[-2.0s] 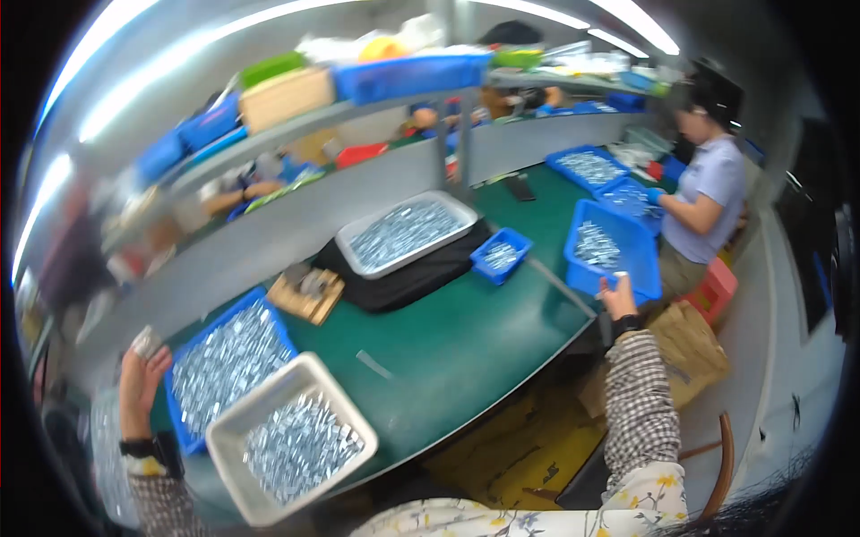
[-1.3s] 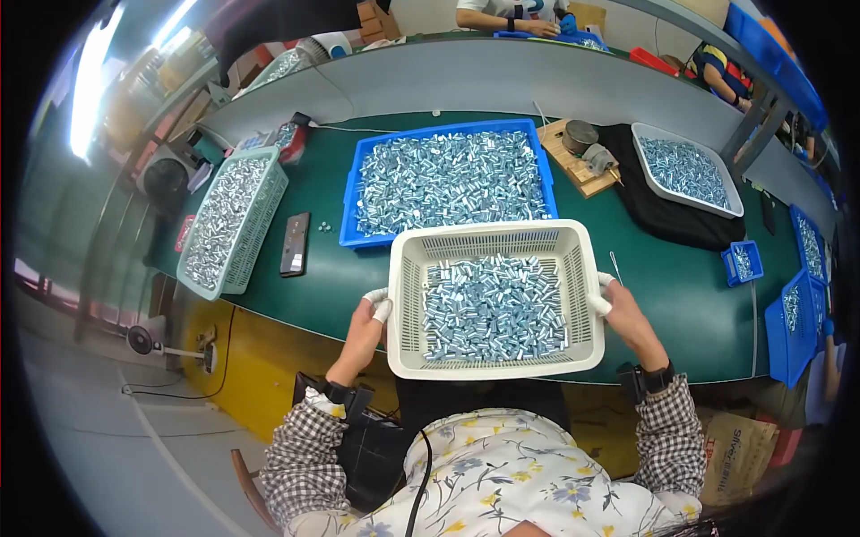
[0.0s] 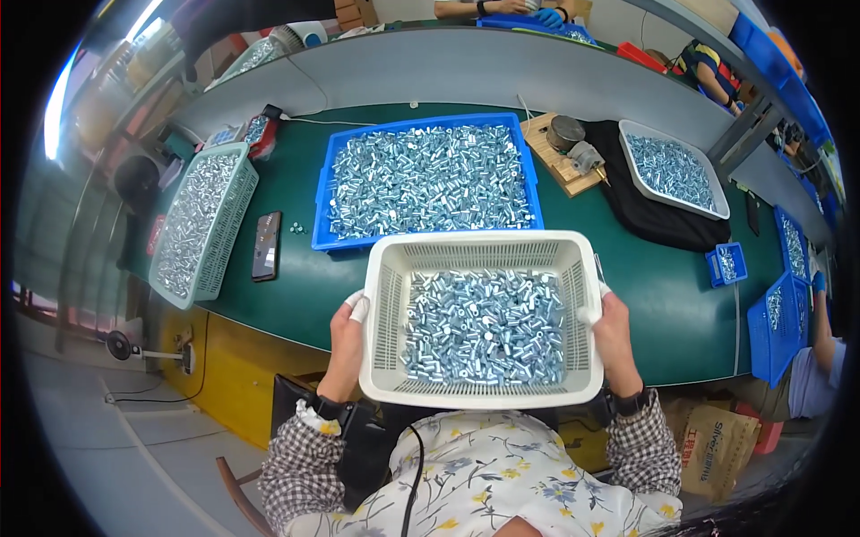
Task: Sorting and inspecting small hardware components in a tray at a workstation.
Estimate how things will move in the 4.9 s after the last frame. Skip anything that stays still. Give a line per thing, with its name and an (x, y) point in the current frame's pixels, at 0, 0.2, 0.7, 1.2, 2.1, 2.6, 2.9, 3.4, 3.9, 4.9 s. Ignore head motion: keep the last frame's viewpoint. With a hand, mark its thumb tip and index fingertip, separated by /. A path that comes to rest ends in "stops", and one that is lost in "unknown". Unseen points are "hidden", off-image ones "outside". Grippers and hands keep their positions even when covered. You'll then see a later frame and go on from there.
white slotted plastic basket of metal parts: (481, 321) (498, 320) (497, 315) (487, 319) (488, 318) (474, 321) (475, 321) (479, 326) (485, 328) (464, 317)
left hand: (375, 303)/(384, 293) (380, 304)/(388, 294) (383, 307)/(390, 296) (379, 306)/(389, 297) (373, 303)/(384, 293) (368, 303)/(379, 295) (370, 311)/(379, 302) (366, 314)/(375, 305) (368, 313)/(377, 305) (350, 316)/(357, 306)
right hand: (586, 322)/(587, 294) (589, 317)/(591, 288) (588, 314)/(589, 288) (587, 321)/(585, 296) (588, 316)/(590, 292) (584, 316)/(584, 290) (579, 315)/(581, 290) (580, 315)/(583, 291) (585, 319)/(585, 293) (560, 314)/(564, 285)

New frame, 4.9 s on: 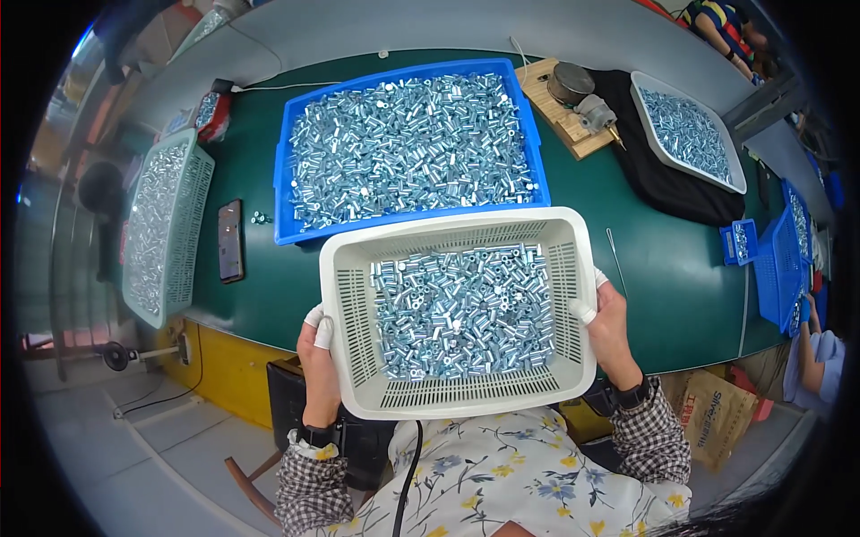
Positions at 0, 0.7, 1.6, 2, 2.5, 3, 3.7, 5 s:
white slotted plastic basket of metal parts: (460, 313) (463, 300) (473, 304) (473, 303) (470, 302) (474, 301) (472, 302) (466, 296)
left hand: (329, 321)/(336, 306) (329, 319)/(334, 308) (354, 323)/(362, 309) (357, 321)/(364, 307) (358, 321)/(364, 306) (357, 319)/(364, 305) (355, 319)/(362, 305) (329, 319)/(338, 308)
right hand: (570, 305)/(574, 268) (568, 293)/(571, 264) (584, 286)/(589, 259) (588, 284)/(593, 260) (591, 282)/(595, 256) (591, 280)/(596, 256) (588, 282)/(593, 258) (570, 285)/(570, 258)

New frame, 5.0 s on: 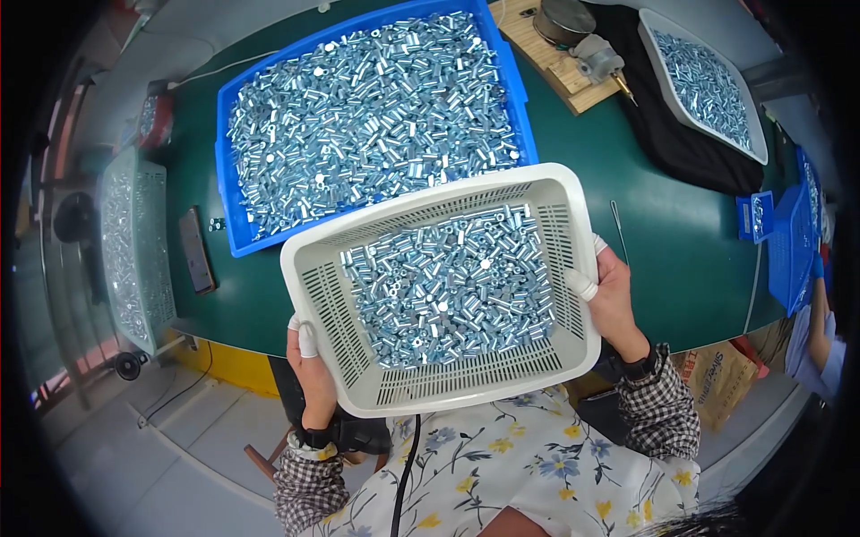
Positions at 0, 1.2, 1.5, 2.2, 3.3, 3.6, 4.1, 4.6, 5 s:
thin metal pick with looped end: (619, 232) (619, 232) (615, 225) (606, 239) (674, 317) (679, 359) (649, 420) (616, 422) (600, 414)
small silver metal sleeve nut: hidden hidden hidden hidden hidden (615, 385) (586, 378) (550, 379) (531, 376)
left hand: (302, 327)/(312, 309) (442, 356)/(452, 332) (511, 326)/(527, 313) (504, 324)/(511, 321) (583, 392)/(593, 376) (604, 398)/(609, 385) (584, 386)/(587, 372) (545, 386)/(547, 373) (525, 384)/(527, 370)
right hand: (565, 275)/(566, 236) (630, 256)/(637, 245) (622, 256)/(626, 256) (623, 263)/(626, 262) (673, 316)/(659, 307) (675, 358)/(664, 351) (637, 416)/(630, 409) (596, 419)/(598, 410) (576, 415)/(579, 406)

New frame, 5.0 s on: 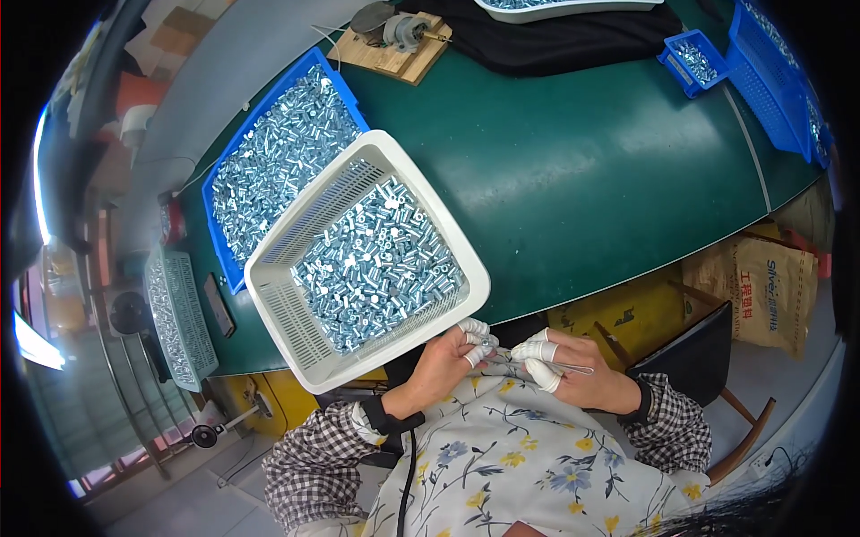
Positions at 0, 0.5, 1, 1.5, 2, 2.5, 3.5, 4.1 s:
thin metal pick with looped end: (548, 361) (536, 364) (526, 371) (523, 364) (521, 361) (547, 300) (581, 190) (581, 190)
small silver metal sleeve nut: (490, 342) (491, 345) (490, 350) (489, 347) (486, 343) (496, 331) (533, 335) hidden
left hand: (485, 352)/(485, 337) (482, 356)/(487, 341) (479, 360)/(485, 345) (479, 357)/(477, 342) (479, 355)/(474, 344) (493, 343)/(490, 330) (532, 349)/(532, 326) (514, 346)/(521, 317)
right hand: (529, 370)/(517, 355) (519, 371)/(507, 360) (517, 380)/(511, 369) (515, 373)/(507, 362) (512, 366)/(504, 358) (574, 282)/(568, 282) (543, 331)/(536, 323) (630, 249)/(636, 245)

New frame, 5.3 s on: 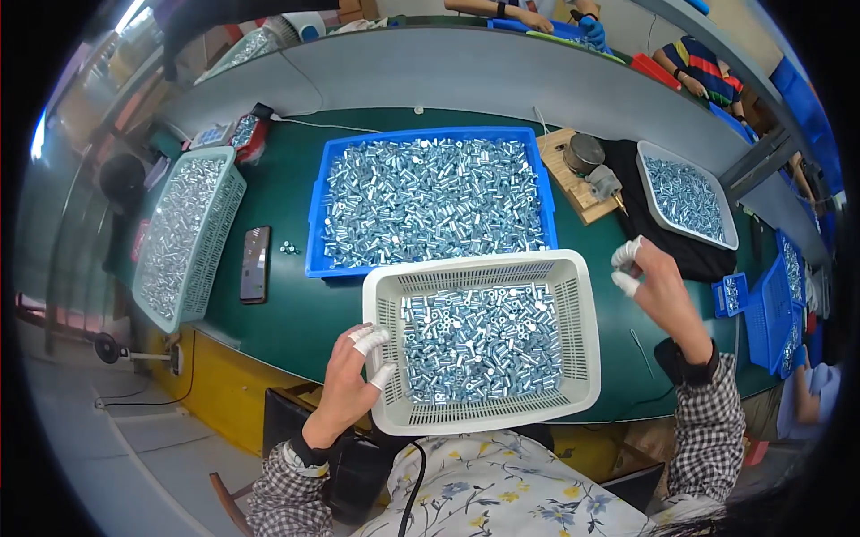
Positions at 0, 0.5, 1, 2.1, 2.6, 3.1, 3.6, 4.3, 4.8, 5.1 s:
left hand: (385, 367)/(384, 338) (395, 362)/(401, 343) (384, 362)/(393, 351) (386, 362)/(396, 351) (382, 363)/(391, 352) (382, 363)/(389, 354) (387, 364)/(399, 350) (399, 348)/(408, 331) (506, 309)/(515, 296) (499, 311)/(504, 297)
right hand: (620, 274)/(624, 264) (548, 221)/(549, 214) (531, 228)/(531, 223) (537, 220)/(536, 214) (551, 226)/(544, 220) (555, 231)/(546, 224) (548, 233)/(544, 223) (579, 308)/(581, 299) (561, 305)/(554, 300) (553, 302)/(546, 298)

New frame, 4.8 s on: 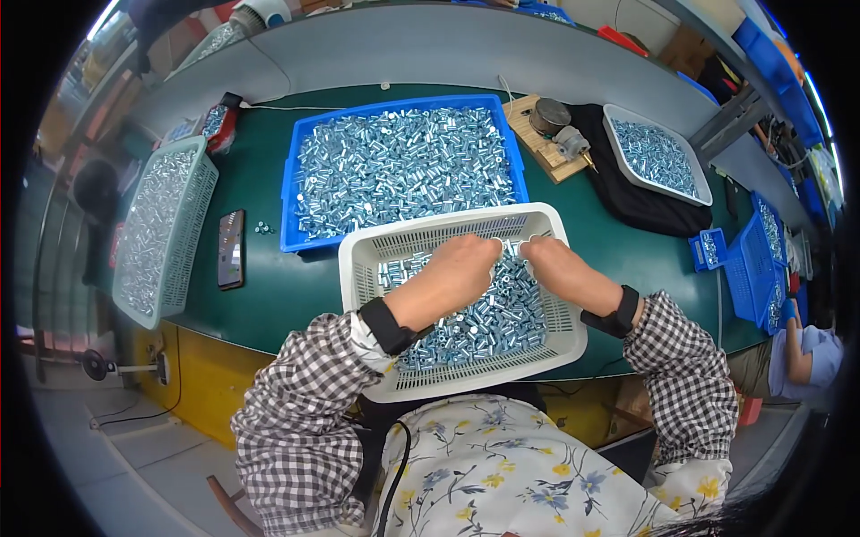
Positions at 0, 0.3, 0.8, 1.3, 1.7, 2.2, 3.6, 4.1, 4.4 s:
left hand: (484, 270)/(491, 257) (477, 275)/(481, 261) (489, 275)/(488, 266) (453, 197)/(452, 184) (479, 241)/(477, 238) (474, 262)/(477, 259) (439, 242)/(437, 238) (444, 266)/(447, 266) (443, 265)/(444, 268)
right hand: (539, 264)/(531, 260) (530, 264)/(523, 260) (521, 264)/(518, 262) (524, 261)/(520, 259) (529, 203)/(527, 199) (521, 250)/(519, 250) (505, 248)/(508, 244) (486, 262)/(474, 256) (480, 262)/(479, 262)

